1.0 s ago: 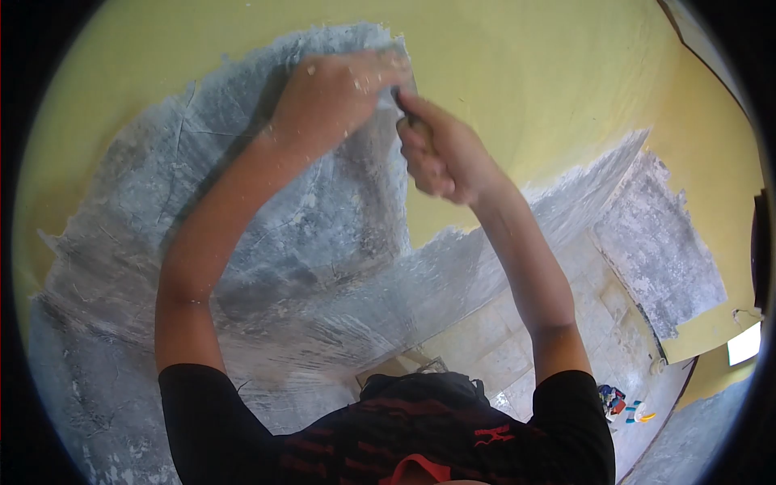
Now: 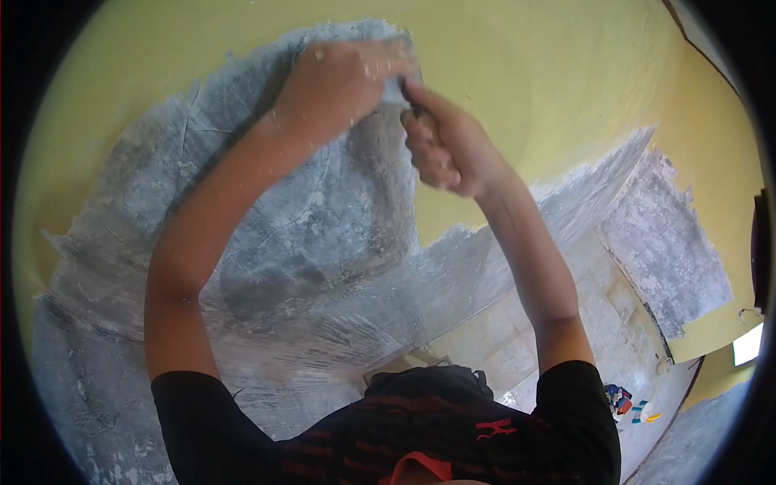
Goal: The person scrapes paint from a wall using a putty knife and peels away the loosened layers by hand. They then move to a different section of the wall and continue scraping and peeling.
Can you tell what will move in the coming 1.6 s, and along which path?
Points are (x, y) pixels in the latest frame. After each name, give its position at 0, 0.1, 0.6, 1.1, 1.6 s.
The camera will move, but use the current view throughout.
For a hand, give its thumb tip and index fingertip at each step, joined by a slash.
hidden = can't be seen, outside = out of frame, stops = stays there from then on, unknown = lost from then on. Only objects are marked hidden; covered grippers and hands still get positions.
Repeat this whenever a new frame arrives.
putty knife with metal blade and dark handle: (403, 85) (398, 62) (406, 100) (427, 160) (425, 101)
left hand: (372, 75)/(412, 61) (365, 59)/(404, 42) (373, 92)/(409, 79) (405, 151)/(425, 139) (400, 77)/(425, 66)
right hand: (414, 84)/(432, 131) (414, 66)/(430, 117) (414, 99)/(433, 148) (440, 166)/(421, 197) (438, 106)/(414, 116)

